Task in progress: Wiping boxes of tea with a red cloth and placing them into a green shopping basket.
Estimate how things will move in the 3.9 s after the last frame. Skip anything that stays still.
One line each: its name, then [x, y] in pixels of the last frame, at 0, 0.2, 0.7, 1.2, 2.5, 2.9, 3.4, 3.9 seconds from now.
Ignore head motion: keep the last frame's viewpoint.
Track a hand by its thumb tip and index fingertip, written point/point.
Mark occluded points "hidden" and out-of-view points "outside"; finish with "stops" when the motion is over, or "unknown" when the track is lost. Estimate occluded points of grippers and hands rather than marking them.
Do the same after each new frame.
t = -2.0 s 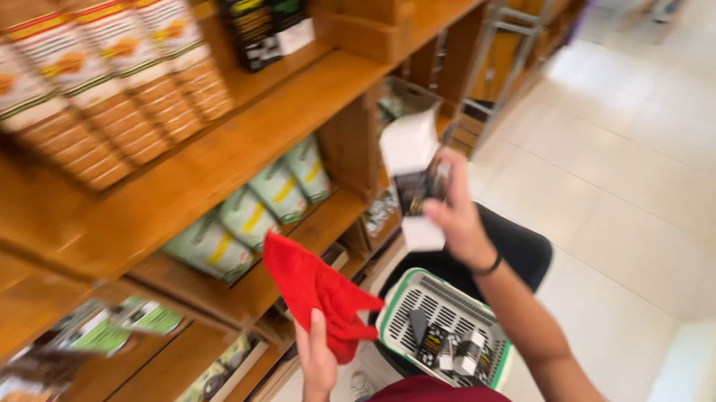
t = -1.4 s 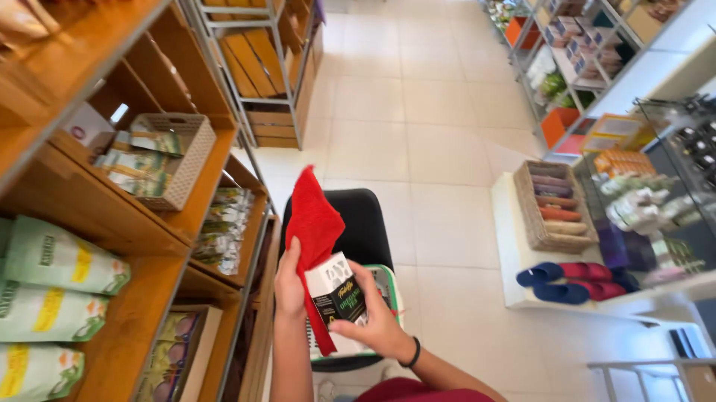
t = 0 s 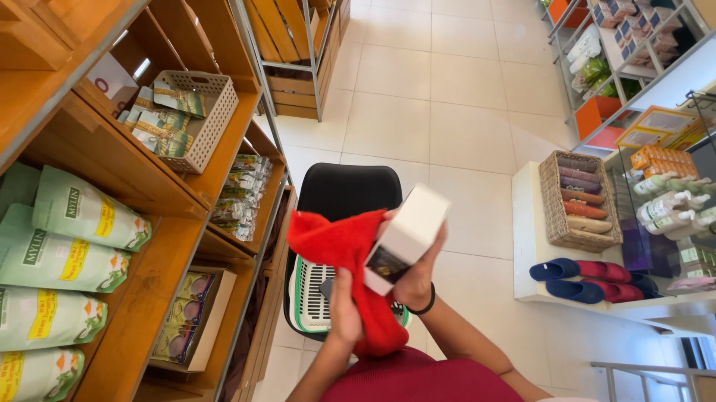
red cloth: [349, 257] [347, 237] [356, 300] [353, 297] [354, 243] [349, 255] [361, 245] [372, 310]
white tea box with black band: [405, 239] [367, 266] [379, 273] [407, 254] [383, 269] [379, 312] [376, 315] [395, 266]
left hand: [342, 267]/[361, 246] [330, 247]/[361, 239] [337, 248]/[366, 241] [345, 256]/[375, 258] [373, 257]/[360, 225] [368, 269]/[356, 244] [374, 262]/[362, 235] [358, 263]/[383, 253]
right hand: [432, 273]/[444, 211] [364, 299]/[378, 228] [373, 312]/[366, 259] [400, 271]/[403, 221] [385, 258]/[371, 242] [377, 270]/[363, 253] [385, 267]/[372, 255] [386, 278]/[410, 245]

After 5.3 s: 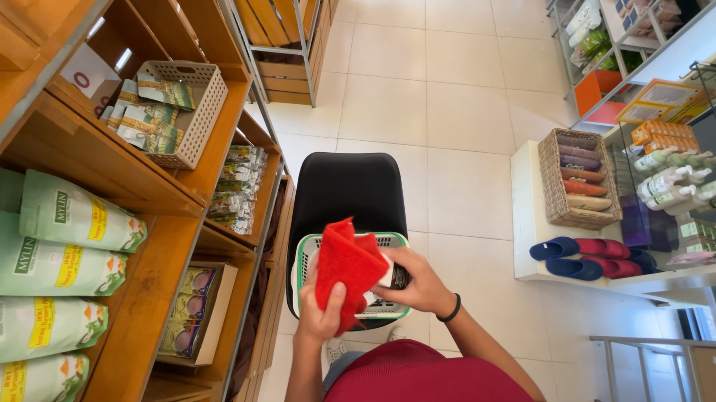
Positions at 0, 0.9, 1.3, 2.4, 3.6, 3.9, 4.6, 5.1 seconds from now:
red cloth: [347, 268] [355, 269] [348, 278] [353, 279] [356, 273] [356, 273] [348, 253] [380, 302]
white tea box with black band: [389, 275] [400, 271] [399, 287] [398, 298] [395, 296] [395, 295] [403, 260] [391, 263]
left hand: [339, 282]/[344, 264] [345, 285]/[354, 270] [338, 287]/[352, 276] [344, 288]/[354, 270] [346, 278]/[355, 265] [345, 277]/[355, 265] [331, 255]/[350, 241] [347, 251]/[382, 244]
right hand: [375, 292]/[370, 249] [383, 290]/[379, 251] [393, 301]/[381, 264] [390, 309]/[373, 271] [387, 300]/[372, 263] [385, 296]/[372, 257] [395, 277]/[394, 236] [400, 290]/[411, 243]

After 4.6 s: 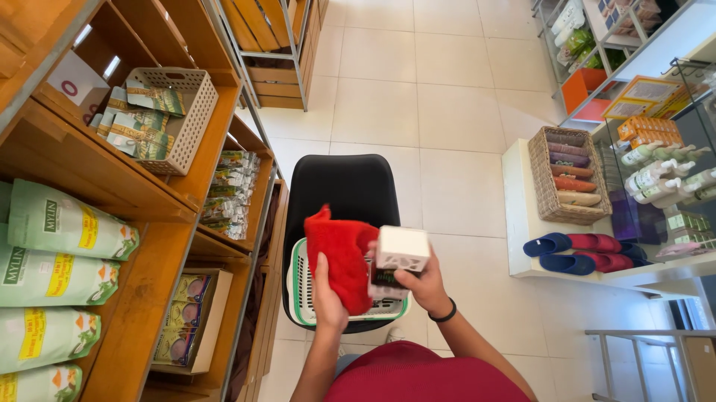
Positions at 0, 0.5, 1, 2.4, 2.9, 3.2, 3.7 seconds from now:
red cloth: [342, 255] [375, 303] [333, 248] [337, 248] [349, 264] [358, 270] [356, 292]
white tea box with black band: [397, 260] [384, 264] [367, 252] [364, 252] [364, 283] [368, 290] [372, 259]
left hand: [326, 257]/[344, 243] [342, 253]/[376, 245] [319, 259]/[345, 244] [317, 256]/[344, 241] [323, 260]/[355, 252] [336, 267]/[368, 264] [331, 257]/[353, 249]
right hand: [389, 278]/[387, 236] [394, 290]/[404, 243] [372, 268]/[375, 242] [369, 270]/[371, 242] [377, 290]/[365, 258] [382, 294]/[365, 266] [375, 276]/[378, 239]

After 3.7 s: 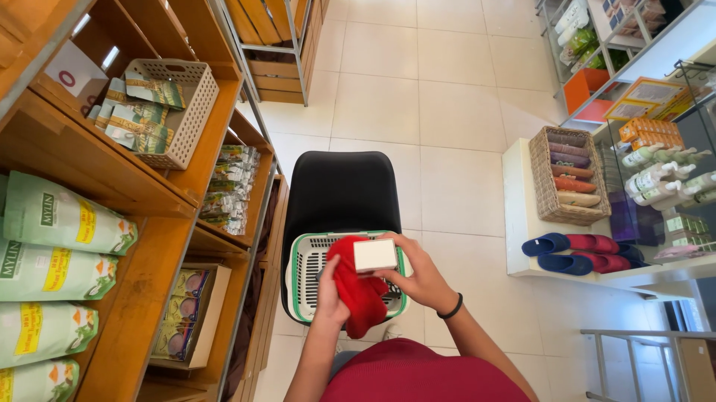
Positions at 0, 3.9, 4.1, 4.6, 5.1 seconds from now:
red cloth: [358, 290] [219, 383] [217, 365] [166, 351] [271, 333]
white tea box with black band: [375, 258] [298, 316] stops
black tea box: hidden hidden outside [243, 265] [291, 263]
left hand: [334, 255]/[356, 247] [185, 386]/[199, 372] [182, 381]/[198, 358] [198, 382]/[190, 334] [279, 363]/[277, 310]

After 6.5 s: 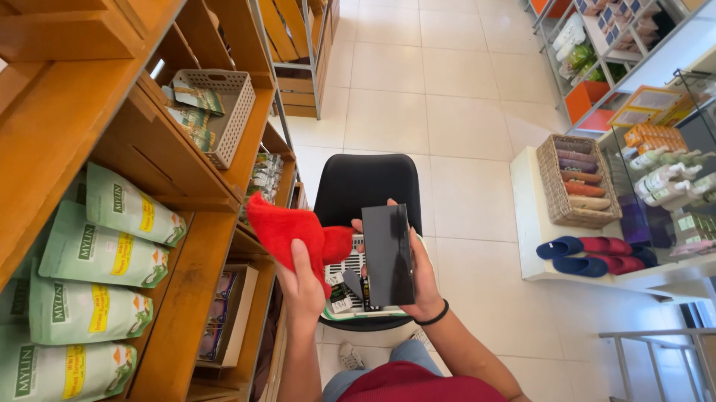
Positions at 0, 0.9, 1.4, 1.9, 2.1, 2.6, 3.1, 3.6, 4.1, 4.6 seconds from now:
red cloth: [293, 237] [323, 261] [362, 252] [366, 287] [373, 291] [382, 267] [383, 262] [380, 261] [359, 289] [370, 250]
black tea box: [388, 255] [389, 256] [373, 291] [386, 254] [400, 283] [424, 244] [407, 246] [398, 244] [382, 276] [382, 253]
left hand: [308, 242]/[298, 222] [328, 250]/[315, 243] [369, 275]/[364, 259] [373, 266]/[364, 251] [371, 268]/[371, 248] [384, 286]/[381, 257] [408, 289]/[389, 248] [390, 286]/[377, 249] [358, 280]/[348, 245] [385, 275]/[374, 242]
right hand: [411, 226]/[387, 200] [393, 243]/[388, 207] [387, 246]/[372, 219] [407, 246]/[409, 211] [399, 277]/[406, 230] [466, 220]/[440, 189] [427, 249]/[408, 217] [415, 249]/[396, 218] [387, 272]/[385, 224] [402, 267]/[382, 229]

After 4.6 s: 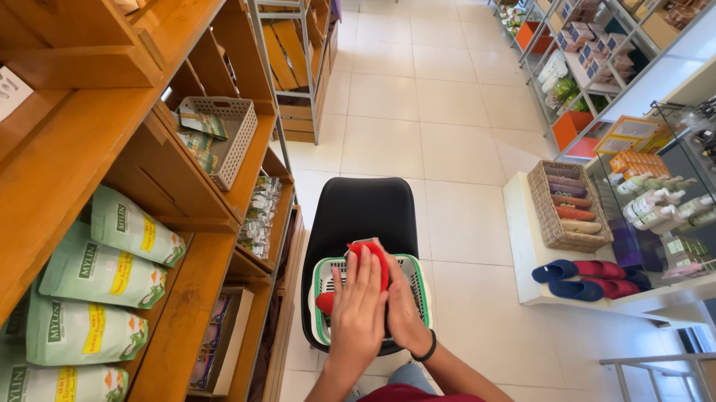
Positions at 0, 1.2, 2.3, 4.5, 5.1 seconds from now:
red cloth: [367, 266] [345, 326] [347, 338] [290, 395] outside
black tea box: [378, 268] [370, 310] [377, 319] [348, 321] [348, 321]
left hand: [381, 290]/[371, 257] [317, 328]/[346, 302] [323, 287]/[356, 274] outside/[260, 383] outside/[214, 400]
right hand: [398, 281]/[378, 245] [362, 338]/[363, 271] [387, 343]/[380, 274] [289, 249]/[288, 241] unknown

